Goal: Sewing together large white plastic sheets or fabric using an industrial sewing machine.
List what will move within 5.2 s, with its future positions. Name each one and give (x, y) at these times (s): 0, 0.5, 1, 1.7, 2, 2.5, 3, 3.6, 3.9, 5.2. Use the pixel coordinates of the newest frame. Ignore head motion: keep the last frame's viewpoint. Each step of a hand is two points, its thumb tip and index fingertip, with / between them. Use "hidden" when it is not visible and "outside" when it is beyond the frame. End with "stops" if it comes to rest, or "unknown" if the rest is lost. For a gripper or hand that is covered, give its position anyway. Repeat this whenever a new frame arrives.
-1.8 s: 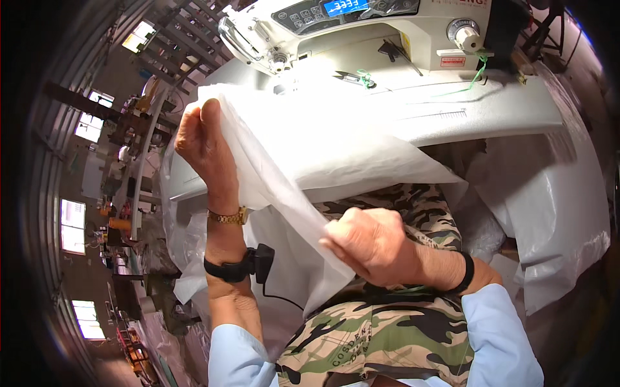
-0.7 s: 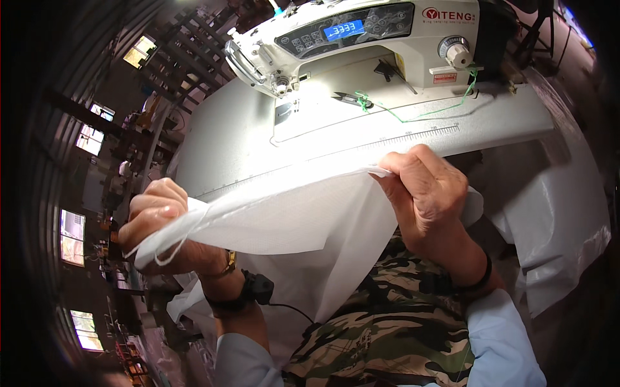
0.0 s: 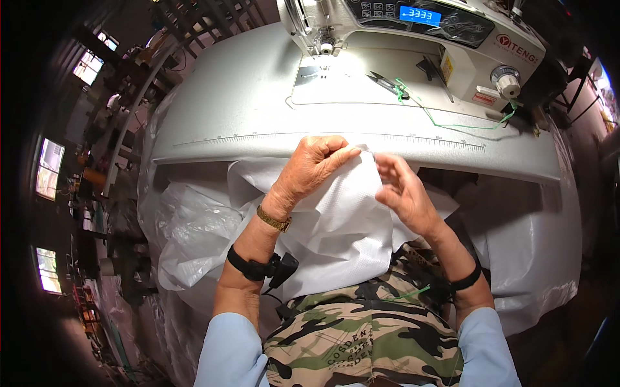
large white woven plastic sheet: (325, 227) (324, 228) (321, 228) (313, 224) (304, 188) (313, 190) (319, 177) (318, 181) (312, 180) (312, 176)
left hand: (354, 153)/(347, 160) (354, 147)/(347, 160) (359, 142)/(345, 164) (342, 120)/(336, 123) (325, 67)/(319, 78) (330, 80)/(336, 88) (334, 86)/(327, 92) (329, 95)/(315, 92) (311, 104)/(310, 90) (331, 117)/(322, 97)
right hand: (373, 194)/(373, 169) (352, 166)/(355, 179) (371, 184)/(370, 147) (338, 146)/(335, 163) (331, 92)/(322, 114) (337, 107)/(338, 78) (341, 97)/(339, 88) (340, 106)/(339, 102) (329, 111)/(332, 105) (328, 97)/(329, 87)

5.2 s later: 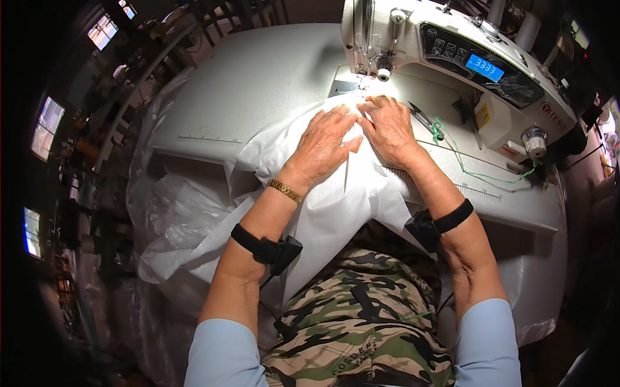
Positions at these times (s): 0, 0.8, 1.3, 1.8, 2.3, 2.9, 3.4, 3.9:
large white woven plastic sheet: (329, 198) (325, 185) (326, 195) (328, 190) (322, 207) (298, 199) (292, 231) (296, 245)
left hand: (361, 142)/(354, 117) (353, 122)/(351, 115) (346, 136)/(351, 125) (348, 128)/(351, 118) (345, 157)/(337, 127) (240, 300)/(245, 300) (235, 305)/(232, 298) (319, 303)/(309, 295)
right hand: (360, 119)/(361, 107) (383, 80)/(381, 77) (384, 79)/(382, 75) (376, 84)/(381, 74) (392, 110)/(394, 95) (323, 245)/(313, 235) (320, 297)/(304, 294) (310, 339)/(318, 331)

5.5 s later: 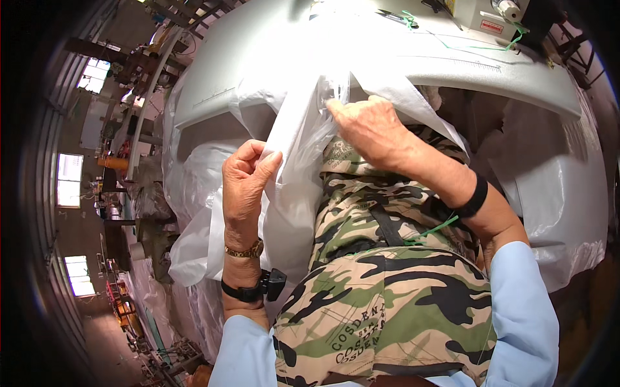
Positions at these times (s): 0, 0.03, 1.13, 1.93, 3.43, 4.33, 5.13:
large white woven plastic sheet: (291, 150) (291, 150) (305, 137) (297, 126) (295, 115) (275, 137) (270, 138)
left hand: (278, 153)/(278, 153) (278, 153)/(277, 153) (319, 163)/(325, 169) (306, 150)/(315, 147) (257, 126)/(264, 127) (314, 173)/(313, 166) (305, 159)/(302, 153)
right hand: (346, 131)/(342, 122) (351, 126)/(347, 118) (323, 233)/(332, 225) (430, 120)/(448, 92) (322, 160)/(331, 105) (321, 112)/(323, 104) (319, 129)/(322, 113)

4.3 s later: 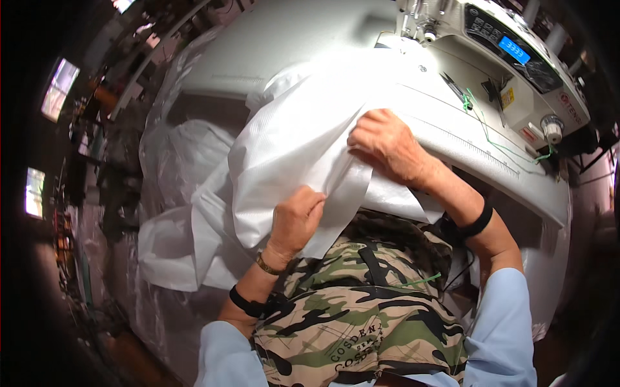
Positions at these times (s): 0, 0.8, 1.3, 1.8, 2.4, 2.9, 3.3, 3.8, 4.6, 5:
large white woven plastic sheet: (295, 155) (291, 154) (300, 152) (323, 135) (327, 110) (310, 106) (295, 126) (306, 139) (287, 156) (298, 149)
left hand: (319, 204)/(321, 197) (320, 192)/(320, 184) (309, 192)/(314, 180) (334, 206)/(341, 202) (357, 157)/(355, 159) (396, 91)/(391, 94) (375, 46)/(380, 49) (296, 219)/(283, 204) (130, 187)/(136, 176) (213, 187)/(208, 193)
right hand: (355, 152)/(361, 146) (344, 166)/(354, 152) (365, 135)/(377, 118) (373, 96)/(386, 78) (385, 93)/(399, 81) (401, 85)/(399, 75) (402, 76)/(399, 66) (409, 173)/(421, 149) (292, 260)/(282, 264) (315, 224)/(310, 215)

